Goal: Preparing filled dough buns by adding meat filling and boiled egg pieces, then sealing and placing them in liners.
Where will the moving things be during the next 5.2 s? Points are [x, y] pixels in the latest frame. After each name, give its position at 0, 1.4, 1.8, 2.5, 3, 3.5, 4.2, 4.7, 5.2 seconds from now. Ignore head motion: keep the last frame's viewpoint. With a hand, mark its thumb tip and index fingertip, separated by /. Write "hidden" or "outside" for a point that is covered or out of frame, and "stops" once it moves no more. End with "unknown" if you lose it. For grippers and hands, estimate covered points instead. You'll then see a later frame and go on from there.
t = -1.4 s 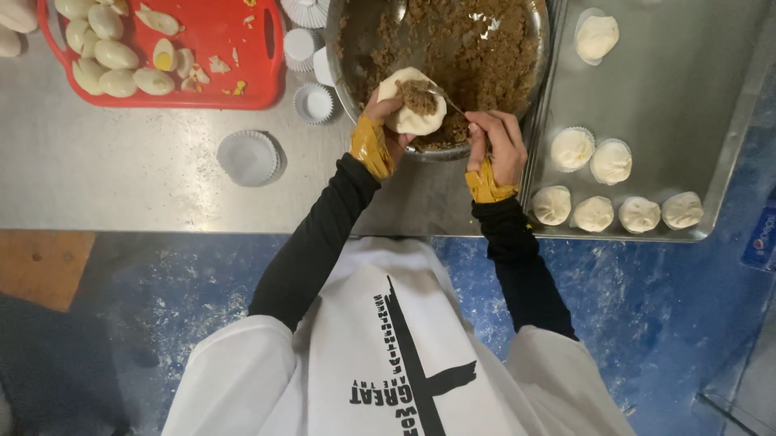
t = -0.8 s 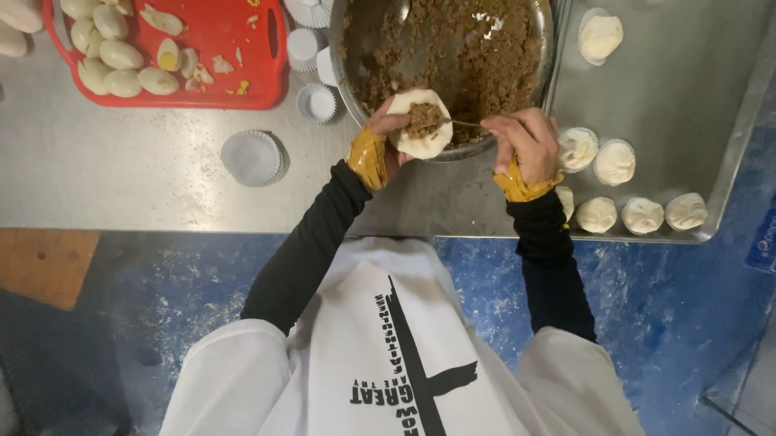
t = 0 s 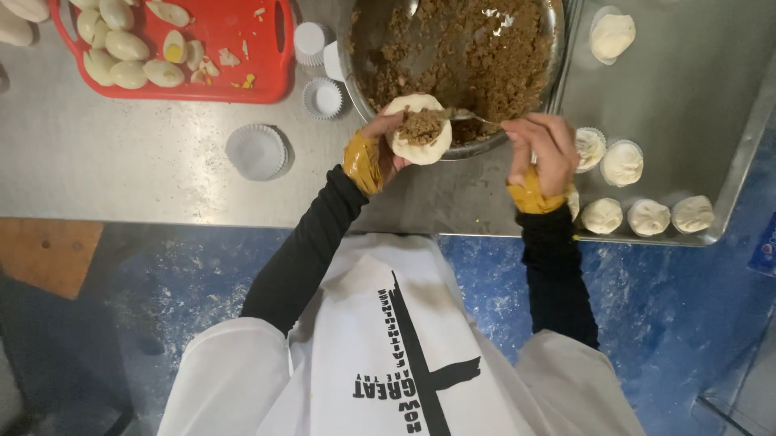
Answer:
filled dough bun: [418, 128] [380, 152] [380, 138] [408, 97] [403, 107] [395, 111] [395, 114] [398, 120] [404, 151]
metal spoon: [473, 117] [453, 106] [467, 97] [441, 119] [444, 122] [455, 111] [433, 121] [474, 99] [480, 109]
left hand: [395, 115]/[416, 100] [374, 147]/[381, 128] [369, 130]/[376, 115] [396, 83]/[400, 71] [396, 101]/[399, 73] [406, 121]/[391, 86] [404, 118]/[389, 84] [400, 123]/[389, 90] [405, 154]/[399, 117]
right hand: [515, 133]/[511, 123] [467, 110]/[460, 101] [485, 98]/[478, 94] [457, 149]/[451, 129] [473, 148]/[465, 135] [471, 149]/[468, 127] [458, 150]/[451, 137] [492, 130]/[488, 119] [479, 119]/[485, 105]

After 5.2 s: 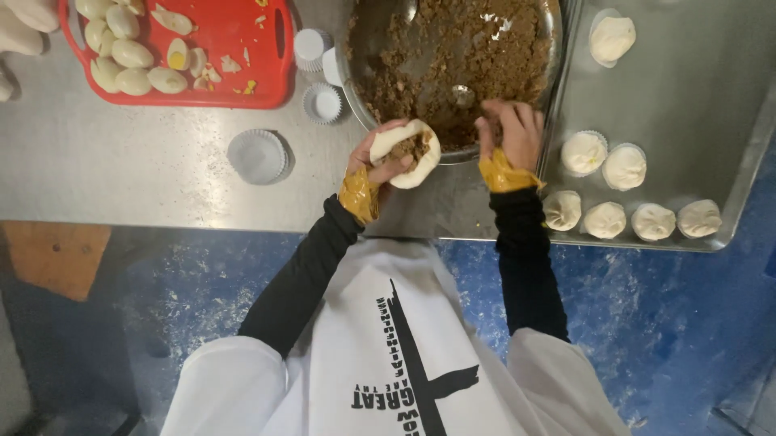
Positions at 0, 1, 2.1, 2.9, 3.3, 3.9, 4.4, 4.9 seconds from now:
filled dough bun: [406, 153] [265, 189] [83, 209] [120, 188] [106, 164] [100, 163] [102, 166] [112, 166]
metal spoon: [483, 110] [486, 78] stops
boiled egg piece: [178, 55] [178, 55] [208, 59] [250, 60] [100, 124] [86, 152] [83, 157] [54, 149]
left hand: [407, 156]/[402, 119] [265, 184]/[260, 157] [75, 213]/[77, 184] [115, 189]/[116, 162] [70, 157]/[100, 135] [99, 161]/[106, 129] [113, 164]/[116, 135] [99, 162]/[110, 135]
right hand: [481, 120]/[487, 106] [287, 176]/[287, 167] [221, 67]/[203, 49] [254, 67]/[260, 58] [116, 131]/[105, 111] [104, 158]/[90, 143] [105, 164]/[84, 148] [77, 152]/[68, 141]

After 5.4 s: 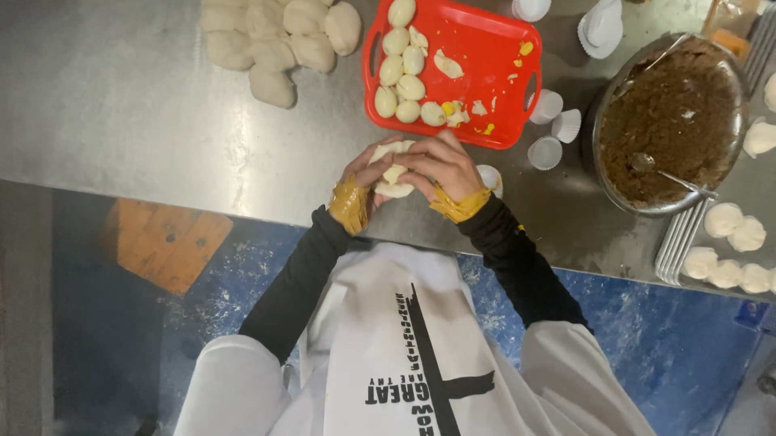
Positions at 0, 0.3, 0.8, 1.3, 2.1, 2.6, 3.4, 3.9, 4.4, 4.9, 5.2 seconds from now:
filled dough bun: [394, 168] [395, 167] [407, 173] [406, 177] [399, 141] [395, 158] [392, 165] [396, 166] [395, 163] [404, 157] [411, 168]
boiled egg piece: [394, 171] [391, 164] [406, 171] [405, 162] [404, 147] hidden hidden hidden hidden [403, 154] hidden
left hand: [397, 179]/[404, 149] [394, 166]/[398, 139] [407, 171]/[409, 146] [413, 178]/[421, 144] [401, 137]/[398, 120] [402, 158]/[397, 133] [395, 165]/[405, 150] [390, 169]/[403, 144] [390, 169]/[409, 129] [375, 133]/[403, 137] [378, 129]/[407, 142]
right hand: [403, 179]/[398, 161] [435, 168]/[442, 133] [434, 177]/[440, 162] [423, 178]/[421, 164] [425, 160]/[431, 149] [416, 175]/[424, 163] [409, 178]/[412, 164] [407, 176]/[408, 162] [408, 178]/[413, 161] [414, 175]/[424, 166] [417, 187]/[434, 161]

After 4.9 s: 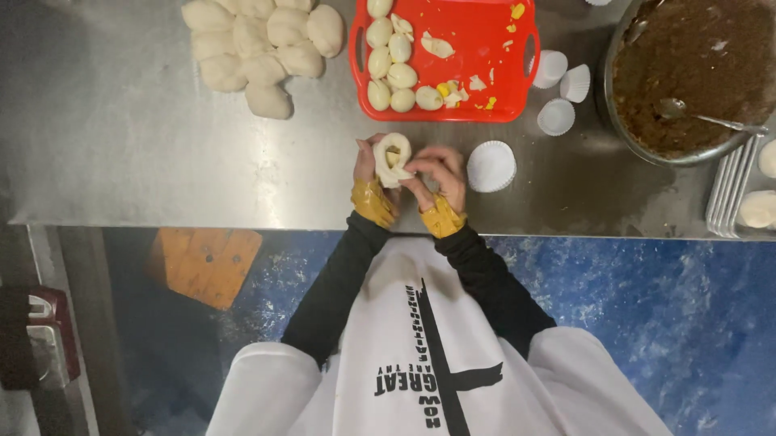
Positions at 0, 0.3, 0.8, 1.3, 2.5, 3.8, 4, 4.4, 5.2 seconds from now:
filled dough bun: [393, 160] [405, 169] [414, 175] [408, 177] [488, 227] [546, 218] [575, 234] [644, 251] outside
white paper liner: [491, 166] [491, 166] [491, 166] [491, 166] [491, 166] [536, 216] [564, 230] [633, 252] outside
left hand: [359, 142]/[391, 139] [364, 137]/[397, 143] [393, 133]/[419, 154] [386, 147]/[408, 151] [470, 230]/[460, 198] [495, 190]/[524, 191] [525, 206]/[548, 206] [623, 236]/[599, 220] [654, 234]/[633, 228]
right hand: [406, 176]/[412, 166] [414, 187]/[426, 158] [418, 187]/[418, 176] [420, 187]/[424, 178] [490, 226]/[475, 207] [523, 238]/[556, 205] [542, 246]/[573, 224] [620, 253]/[635, 238] [734, 220]/[775, 197]

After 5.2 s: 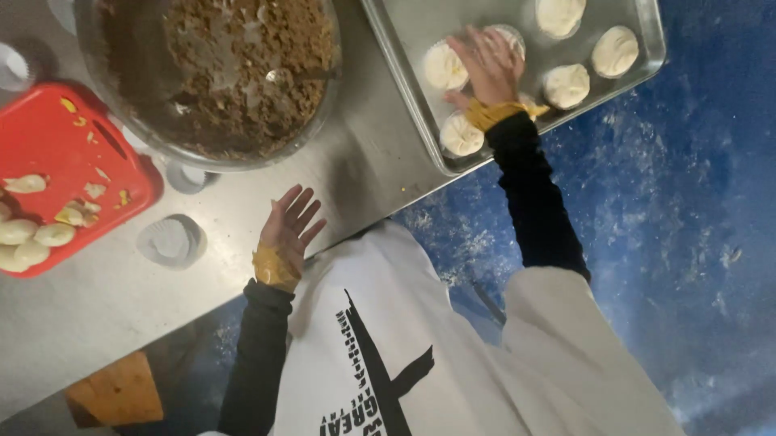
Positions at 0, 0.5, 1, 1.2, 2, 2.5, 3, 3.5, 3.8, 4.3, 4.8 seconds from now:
filled dough bun: [559, 12] [559, 12] [553, 13] [549, 13] [532, 35] stops
white paper liner: [559, 17] [559, 17] [553, 18] [550, 20] [532, 31] stops
plain dough piece: outside outside outside outside outside outside outside outside [13, 315] [80, 329] [84, 347]
sealed bun in paper liner: [501, 47] [490, 45] [478, 50] stops
left hand: [270, 204]/[299, 189] [288, 198]/[311, 182] [285, 203]/[308, 189] [268, 211]/[291, 198] [231, 236]/[254, 216] [52, 305]/[75, 281] outside outside/[7, 316] [23, 308]/[43, 275] [91, 318]/[114, 283] [51, 342]/[111, 305]
right hand: [447, 89]/[457, 39] [476, 77]/[497, 23] [517, 34]/[542, 17] [530, 33]/[555, 2] [481, 65]/[480, 12] [277, 162]/[276, 121] [147, 302]/[125, 275] [8, 320]/outside [53, 294]/[45, 274] [7, 299]/[9, 274] [29, 321]/outside

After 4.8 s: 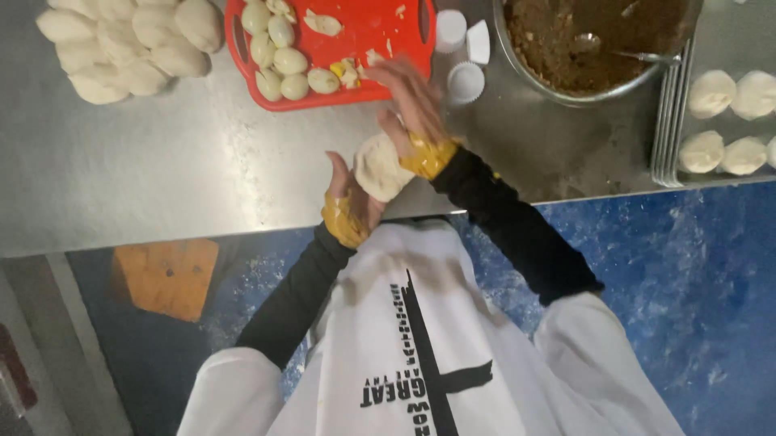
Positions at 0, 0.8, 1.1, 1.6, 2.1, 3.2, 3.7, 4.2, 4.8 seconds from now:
metal spoon: [626, 53] [626, 53] [626, 53] [626, 53] [626, 53] [626, 53] [626, 53] [626, 53] [678, 14]
plain dough piece: [383, 166] [577, 154] [566, 144] [614, 139] [689, 120] [627, 97] [588, 115] [549, 131] [551, 123]
left hand: [331, 150]/[389, 142] [527, 146]/[536, 130] [515, 146]/[519, 127] [540, 113]/[554, 115] [512, 98]/[535, 78] [577, 103]/[569, 88] [538, 138]/[536, 123] [509, 142]/[512, 127] [497, 153]/[510, 102]
right hand: [378, 112]/[372, 74] [577, 100]/[576, 70] [634, 97]/[629, 60] [568, 137]/[555, 90] [617, 129]/[632, 111] [590, 99]/[609, 71] [567, 95]/[583, 53] [654, 81]/[660, 53] [675, 22]/[681, 9]

